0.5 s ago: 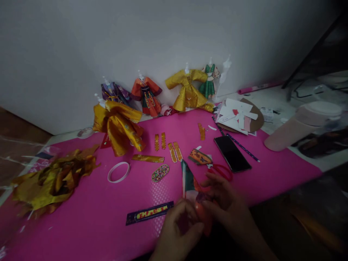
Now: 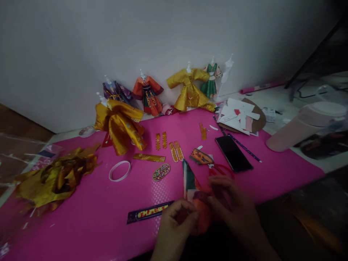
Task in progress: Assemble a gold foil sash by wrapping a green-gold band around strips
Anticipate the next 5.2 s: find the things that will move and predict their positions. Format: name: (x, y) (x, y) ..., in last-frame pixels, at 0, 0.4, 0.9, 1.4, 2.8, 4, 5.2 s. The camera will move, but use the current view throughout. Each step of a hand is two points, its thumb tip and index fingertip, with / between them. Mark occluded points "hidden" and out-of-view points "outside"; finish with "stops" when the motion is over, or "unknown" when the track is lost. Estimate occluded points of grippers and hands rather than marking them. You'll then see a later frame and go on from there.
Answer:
orange doll robe with dark cuffs: (202, 212) (201, 213) (201, 208) (202, 208) (196, 194) (206, 198) (203, 199)
left hand: (199, 212)/(195, 218) (197, 214)/(198, 224) (201, 215)/(204, 229) (202, 219)/(205, 230) (187, 187)/(184, 180) (193, 205)/(192, 209) (207, 204)/(205, 214)
right hand: (209, 197)/(211, 187) (207, 210)/(199, 212) (207, 214)/(205, 220) (213, 211)/(212, 218) (208, 197)/(209, 183) (214, 181)/(214, 176) (204, 204)/(206, 212)

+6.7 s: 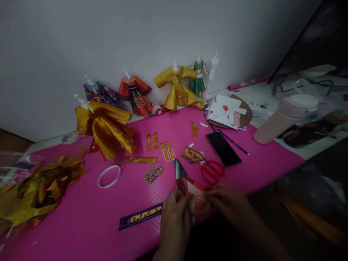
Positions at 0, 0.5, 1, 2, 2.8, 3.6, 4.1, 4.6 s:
left hand: (188, 203)/(195, 198) (198, 203)/(201, 207) (197, 206)/(202, 212) (198, 208)/(199, 214) (180, 191)/(182, 184) (198, 212)/(197, 224) (195, 210)/(201, 215) (181, 205)/(185, 204)
right hand: (210, 198)/(203, 199) (208, 203)/(204, 206) (206, 208)/(200, 212) (204, 205)/(203, 212) (205, 196)/(207, 204) (199, 214)/(203, 224) (200, 213)/(197, 215) (213, 194)/(219, 203)

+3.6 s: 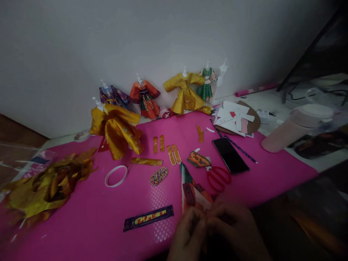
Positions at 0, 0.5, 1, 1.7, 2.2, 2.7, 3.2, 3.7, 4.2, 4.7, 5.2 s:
orange doll robe with dark cuffs: (200, 202) (199, 202) (203, 210) (205, 204) (193, 197) (197, 204) (197, 199) (198, 200) (199, 199) (196, 199) (196, 198)
left hand: (207, 218)/(205, 231) (204, 216)/(208, 222) (189, 210)/(192, 209) (198, 209)/(198, 215) (181, 181)/(186, 182) (182, 182)/(180, 184) (202, 208)/(200, 216) (190, 205)/(188, 215) (189, 205)/(190, 207) (195, 218)/(195, 225) (203, 221)/(205, 230)
right hand: (207, 220)/(211, 231) (208, 219)/(204, 222) (221, 200)/(227, 211) (230, 201)/(227, 198) (224, 209)/(220, 200) (216, 222)/(215, 225) (212, 224)/(209, 228) (217, 211)/(216, 218) (216, 211)/(216, 221) (215, 212)/(211, 207) (207, 223)/(203, 228)

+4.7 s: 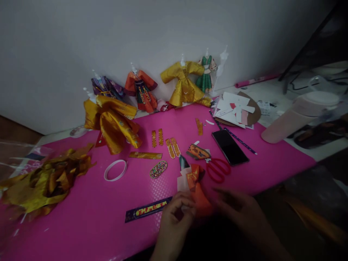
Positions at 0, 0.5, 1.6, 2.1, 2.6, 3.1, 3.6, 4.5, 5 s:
left hand: (195, 208)/(195, 215) (202, 211)/(205, 219) (203, 212)/(207, 221) (206, 217)/(211, 225) (204, 213)/(208, 222) (204, 214)/(208, 223) (202, 211)/(201, 220) (188, 191)/(189, 192) (186, 200)/(194, 197)
right hand: (214, 202)/(210, 197) (207, 213)/(203, 217) (214, 216)/(207, 219) (215, 216)/(214, 225) (207, 215)/(206, 217) (210, 201)/(212, 210) (220, 190)/(213, 187) (209, 193)/(209, 200) (208, 196)/(204, 195)

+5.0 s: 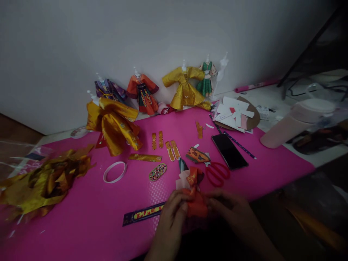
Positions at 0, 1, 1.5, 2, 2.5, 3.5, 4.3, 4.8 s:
orange doll robe with dark cuffs: (195, 196) (192, 188) (193, 193) (194, 191) (197, 194) (198, 201) (198, 199) (196, 198)
left hand: (185, 204)/(193, 201) (190, 198)/(192, 183) (186, 201)/(189, 187) (201, 211)/(197, 190) (197, 212)/(196, 209) (211, 234)/(205, 230) (206, 244)/(204, 240) (201, 229)/(198, 231)
right hand: (207, 200)/(203, 199) (204, 194)/(206, 206) (208, 197)/(213, 215) (204, 222)/(202, 226) (211, 210)/(215, 215) (213, 219)/(216, 222) (214, 210)/(216, 215) (207, 206)/(207, 208)

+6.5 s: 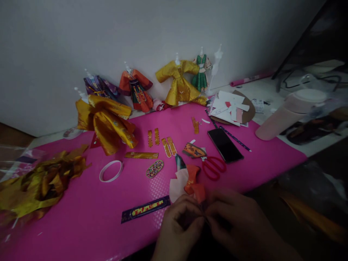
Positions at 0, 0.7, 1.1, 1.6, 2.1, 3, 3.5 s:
left hand: (202, 219)/(203, 226) (202, 220)/(202, 228) (204, 221)/(202, 226) (204, 224)/(203, 235) (190, 220)/(190, 225) (195, 205)/(194, 210) (195, 210)/(197, 217)
right hand: (214, 214)/(211, 223) (214, 215)/(211, 222) (212, 213)/(210, 222) (211, 220)/(212, 224) (217, 199)/(217, 204) (204, 207)/(202, 202) (205, 207)/(200, 212)

